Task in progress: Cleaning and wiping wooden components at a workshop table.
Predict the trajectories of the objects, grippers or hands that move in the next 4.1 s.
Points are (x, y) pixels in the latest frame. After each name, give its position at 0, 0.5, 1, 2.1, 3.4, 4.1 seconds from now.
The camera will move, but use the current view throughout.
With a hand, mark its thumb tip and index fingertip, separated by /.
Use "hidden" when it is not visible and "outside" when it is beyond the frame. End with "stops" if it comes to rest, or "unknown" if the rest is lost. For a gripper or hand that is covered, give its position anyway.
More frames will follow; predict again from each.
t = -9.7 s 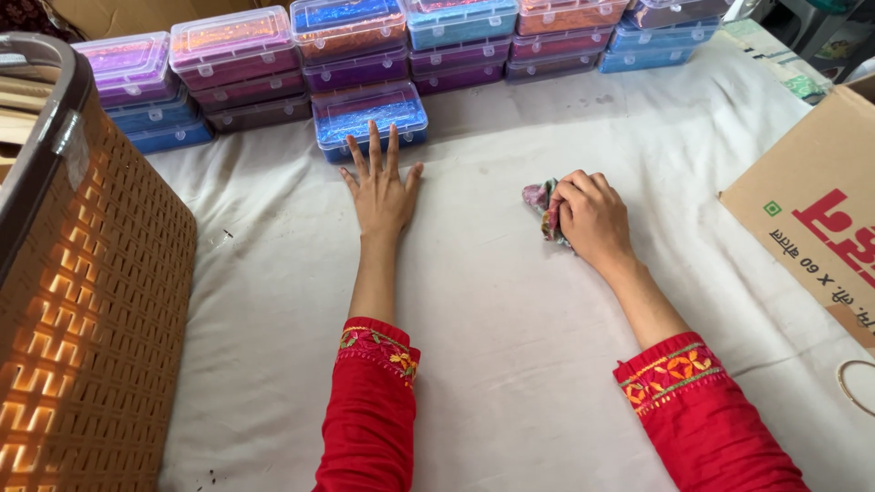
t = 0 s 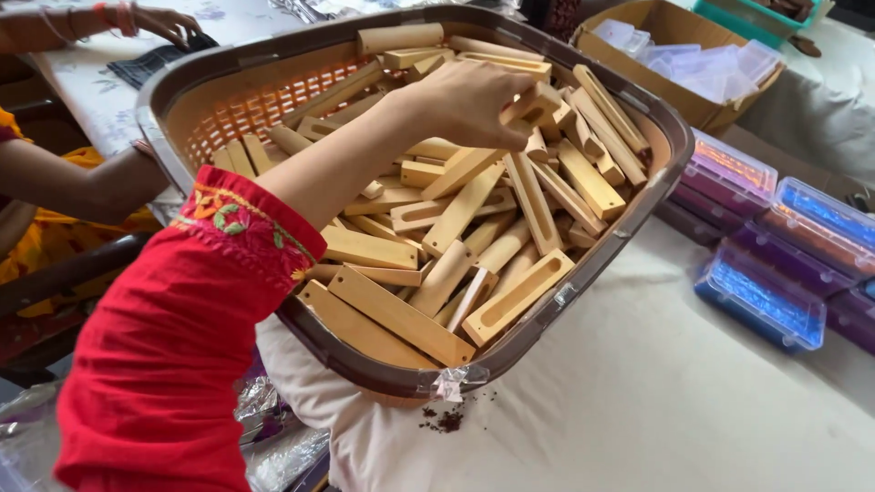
flat wooden block with holes: (472, 161) (421, 180) hidden (678, 450) stops
flat wooden block with holes: (526, 107) (468, 142) hidden (698, 436) stops
left hand: (521, 144)/(507, 110) (466, 186)/(458, 143) unknown

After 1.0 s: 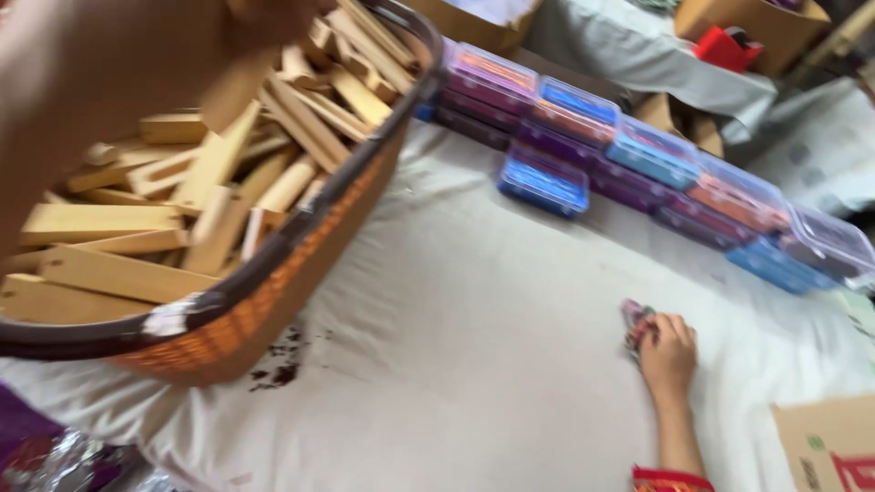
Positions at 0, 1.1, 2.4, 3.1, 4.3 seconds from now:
multicolored cloth rag: (636, 325) (634, 317) (629, 321) (625, 327) (619, 317)
right hand: (650, 326)/(647, 324) (648, 321)/(643, 319) (642, 322)/(637, 321) (641, 329)/(635, 328) (635, 321)/(629, 318)

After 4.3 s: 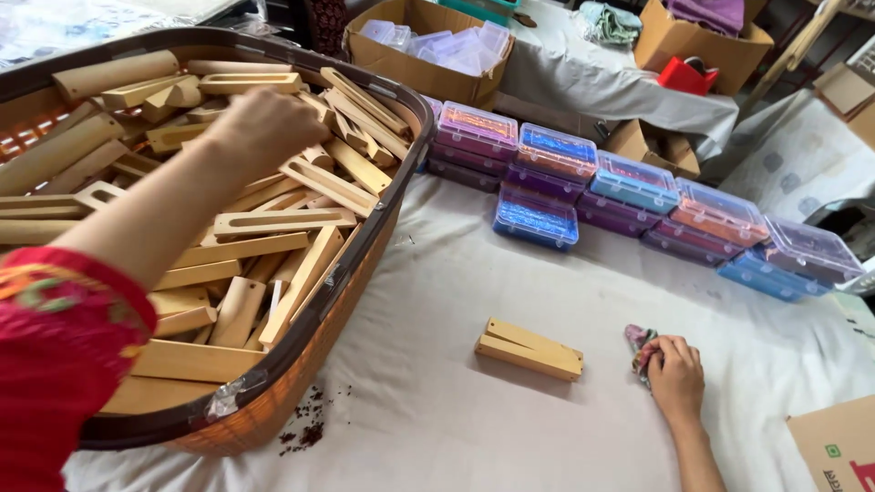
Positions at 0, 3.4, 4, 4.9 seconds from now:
pair of rounded slotted wooden pieces: hidden (406, 185) (443, 271) (414, 272)
left hand: (285, 144)/(296, 139) (462, 220)/(469, 184) (456, 267)/(429, 277) (412, 303)/(399, 272)

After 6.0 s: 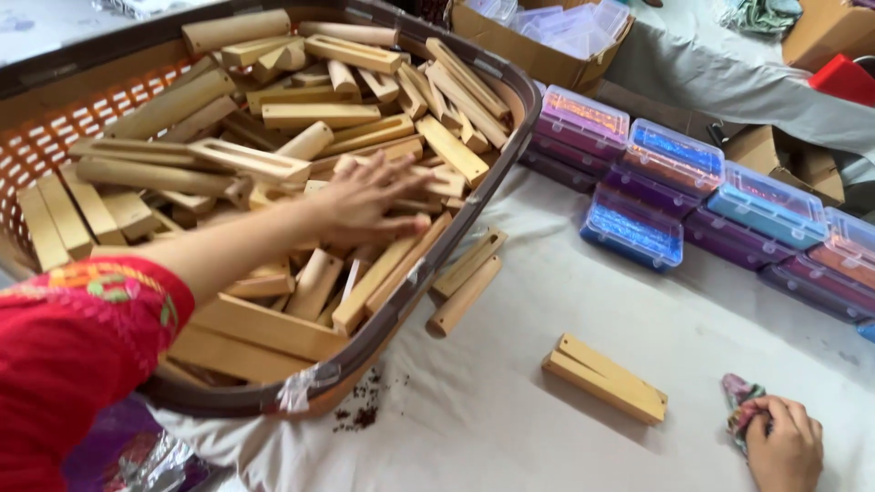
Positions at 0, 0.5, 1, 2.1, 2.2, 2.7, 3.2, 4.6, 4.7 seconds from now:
rounded wooden piece: (366, 135) (367, 128) (369, 104) (288, 136) stops
bunch of slotted wooden blocks: (246, 161) (246, 161) (246, 161) (239, 164) (244, 159) (273, 156) (297, 101) (444, 397) (456, 370)
left hand: (420, 231)/(429, 169) (341, 164)/(328, 134) (388, 125)/(380, 144) (250, 186)/(253, 145) (251, 193)/(251, 151) (253, 180)/(266, 142) (317, 119)/(288, 65) (379, 409)/(394, 395) unknown
right hand: (762, 411)/(757, 412) (764, 418)/(758, 420) (767, 412)/(757, 413) (763, 407)/(752, 414) (769, 407)/(756, 412) (757, 404)/(750, 406) (757, 403)/(749, 403) stops

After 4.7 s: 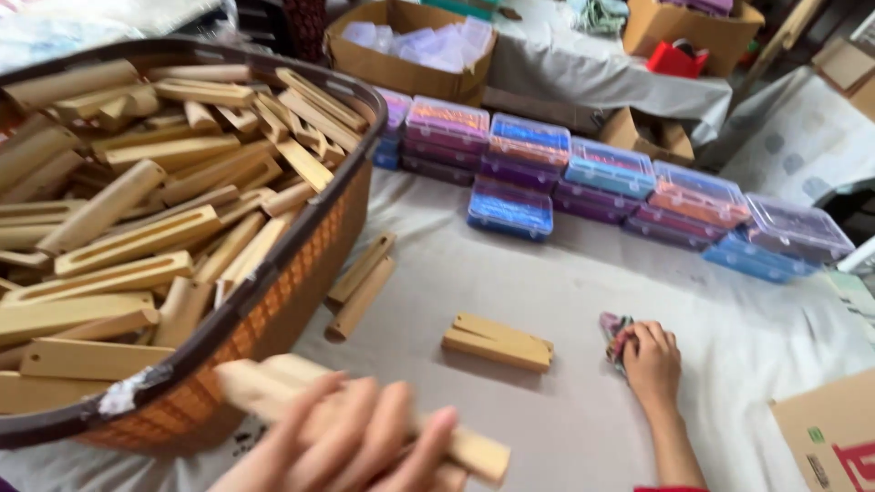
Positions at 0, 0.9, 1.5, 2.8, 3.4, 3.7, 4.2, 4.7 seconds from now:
multicolored cloth rag: (617, 338) (621, 339) (623, 343) (590, 356) (555, 369) (592, 374) (573, 371) (548, 372)
flat wooden block with holes: (495, 351) (495, 351) (583, 423) (542, 368) (573, 359) (554, 376) (563, 371) (575, 367)
flat wooden block with holes: (503, 335) (503, 335) (595, 408) (486, 320) stops
bunch of slotted wooden blocks: (280, 360) (381, 278) stops
right hand: (633, 339)/(628, 336) (638, 339)/(631, 339) (639, 345)/(631, 344) (613, 389)/(602, 361) (573, 402)/(556, 381) (596, 381)/(581, 362) (578, 386)/(571, 363) (557, 398)/(546, 379)

